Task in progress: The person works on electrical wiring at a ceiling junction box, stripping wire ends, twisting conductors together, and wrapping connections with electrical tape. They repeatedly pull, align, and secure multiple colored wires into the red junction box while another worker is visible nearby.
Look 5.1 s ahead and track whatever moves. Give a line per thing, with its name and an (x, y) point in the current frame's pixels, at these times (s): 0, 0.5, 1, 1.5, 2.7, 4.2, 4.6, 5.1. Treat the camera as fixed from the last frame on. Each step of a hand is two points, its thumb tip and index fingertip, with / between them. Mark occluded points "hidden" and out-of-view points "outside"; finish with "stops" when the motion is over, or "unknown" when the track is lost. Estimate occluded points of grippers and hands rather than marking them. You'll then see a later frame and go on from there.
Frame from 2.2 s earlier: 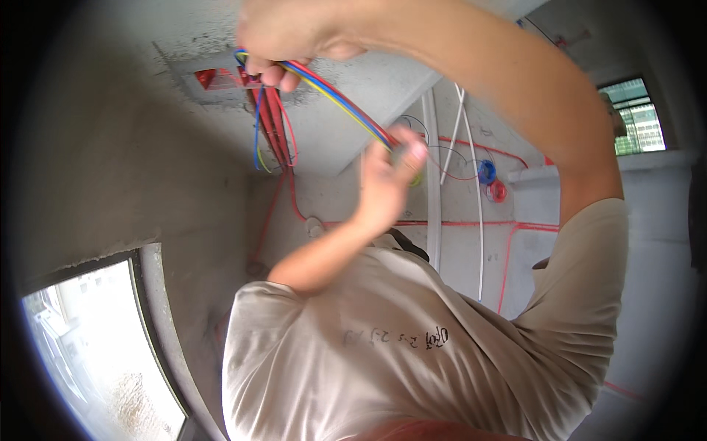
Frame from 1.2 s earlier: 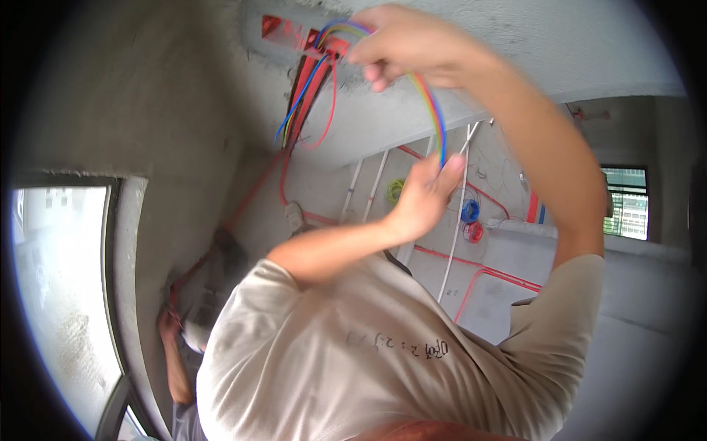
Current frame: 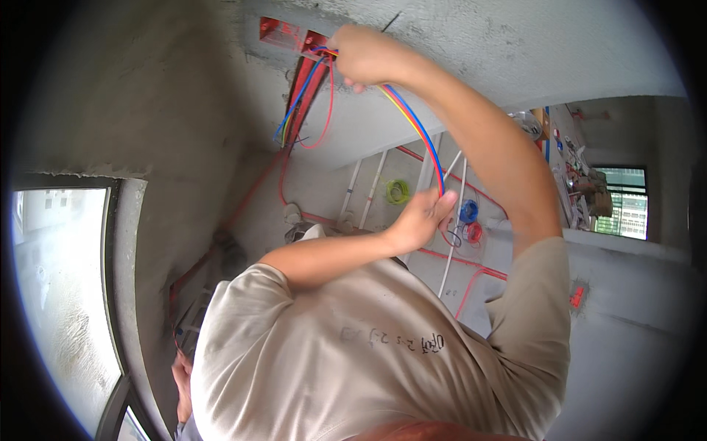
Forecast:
bundle of red, blue and yellow-green wires: (413, 121) (401, 125) (409, 125) (413, 121) (422, 79) (421, 65) (323, 101) (296, 123)
left hand: (453, 188)/(450, 205) (458, 178)/(449, 207) (452, 220)/(444, 242) (443, 200)/(442, 203) (438, 109)/(436, 125) (445, 105)/(439, 114) (342, 139)/(334, 136) (307, 143)/(313, 142)
right hand: (344, 64)/(338, 61) (329, 68)/(336, 69) (324, 49)/(327, 50) (350, 61)/(338, 53) (342, 24)/outside outside (427, 167)/(420, 158) (395, 233)/(392, 225)

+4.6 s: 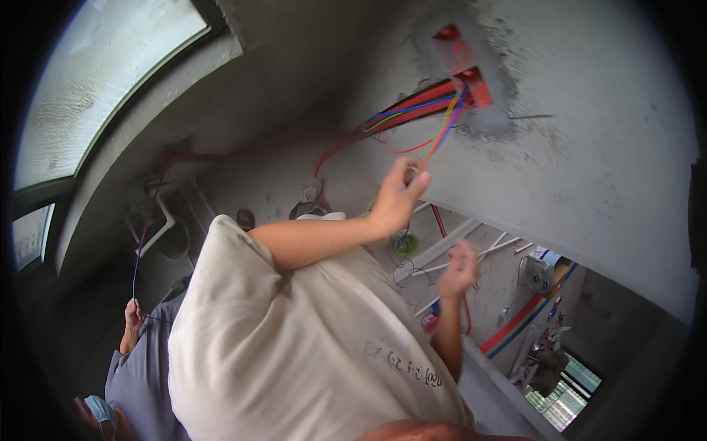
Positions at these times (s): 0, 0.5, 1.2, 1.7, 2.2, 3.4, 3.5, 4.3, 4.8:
bundle of red, blue and yellow-green wires: (440, 138) (404, 132) (361, 151) (349, 179) (348, 195) (339, 195) (337, 195) (356, 225) (420, 272)
dark-handled cutting pliers: hidden hidden (383, 283) (483, 293) (350, 222) (338, 232) (340, 235) (378, 211) (396, 281)
left hand: (427, 178)/(421, 169) (398, 155)/(400, 158) (355, 176)/(358, 177) (340, 219)/(347, 221) (331, 235)/(332, 230) (322, 238)/(324, 240) (321, 239)/(323, 241) (368, 197)/(369, 199) (439, 249)/(435, 254)
right hand: (458, 251)/(459, 240) (376, 276)/(378, 268) (380, 283)/(385, 277) (493, 296)/(494, 279) (360, 235)/(355, 220) (343, 241)/(345, 230) (343, 243)/(345, 233) (371, 219)/(370, 219) (387, 288)/(402, 282)

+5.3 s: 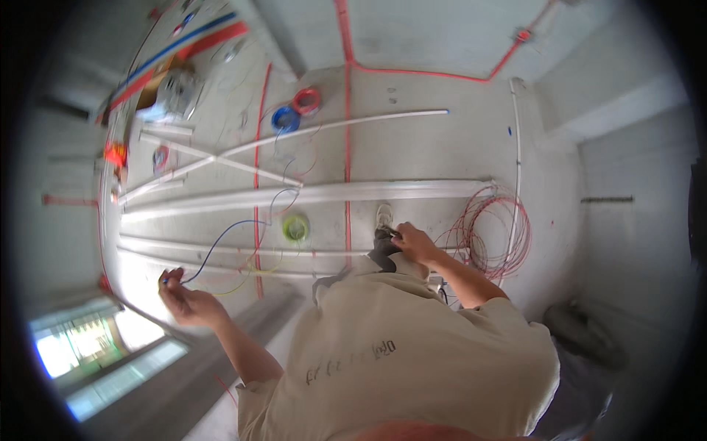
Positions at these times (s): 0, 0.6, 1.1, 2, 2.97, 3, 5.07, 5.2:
bundle of red, blue and yellow-green wires: (215, 259) (296, 63) outside outside outside outside outside outside
dark-handled cutting pliers: (393, 233) (442, 226) (450, 155) hidden hidden hidden hidden hidden
left hand: (168, 281)/(166, 271) (245, 26)/(253, 25) outside outside outside outside unknown
right hand: (394, 239)/(397, 232) (439, 226)/(435, 220) (441, 155)/(447, 147) (459, 43)/(452, 42) outside outside unknown

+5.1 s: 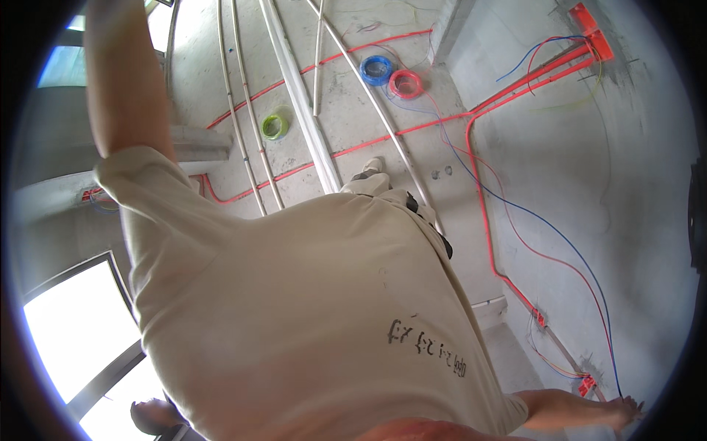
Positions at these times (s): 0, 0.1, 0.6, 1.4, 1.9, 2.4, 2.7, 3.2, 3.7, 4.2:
bundle of red, blue and yellow-green wires: (591, 292) (588, 302) (572, 323) (475, 303) (419, 92) (358, 73) (353, 56) (408, 67) (371, 146) (368, 167)

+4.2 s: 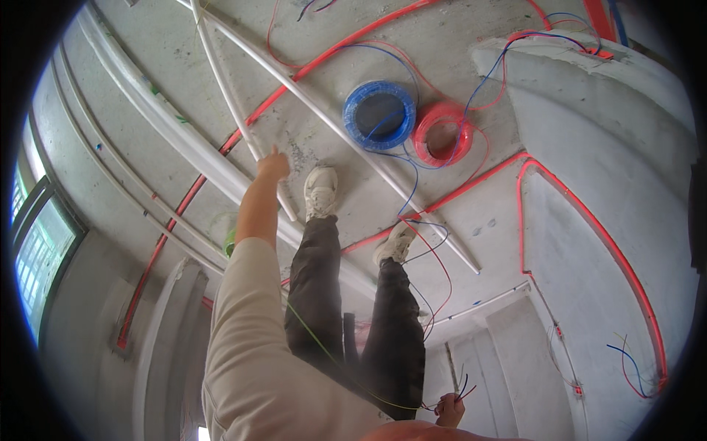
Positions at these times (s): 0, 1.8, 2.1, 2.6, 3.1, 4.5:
bundle of red, blue and yellow-green wires: (447, 397) (471, 396) outside outside outside outside
left hand: (280, 167)/(280, 158) (114, 83)/(104, 91) unknown
right hand: (450, 393)/(443, 399) (471, 398)/(462, 397) outside outside outside outside

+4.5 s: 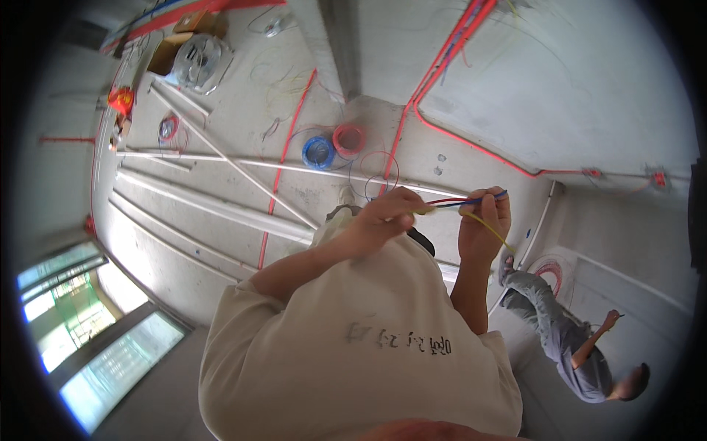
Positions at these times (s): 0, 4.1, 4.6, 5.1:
bundle of red, blue and yellow-green wires: (451, 204) (292, 146) (296, 91) (666, 138)
left hand: (415, 223)/(430, 211) (279, 227)/(328, 138) (280, 87)/(291, 45) outside

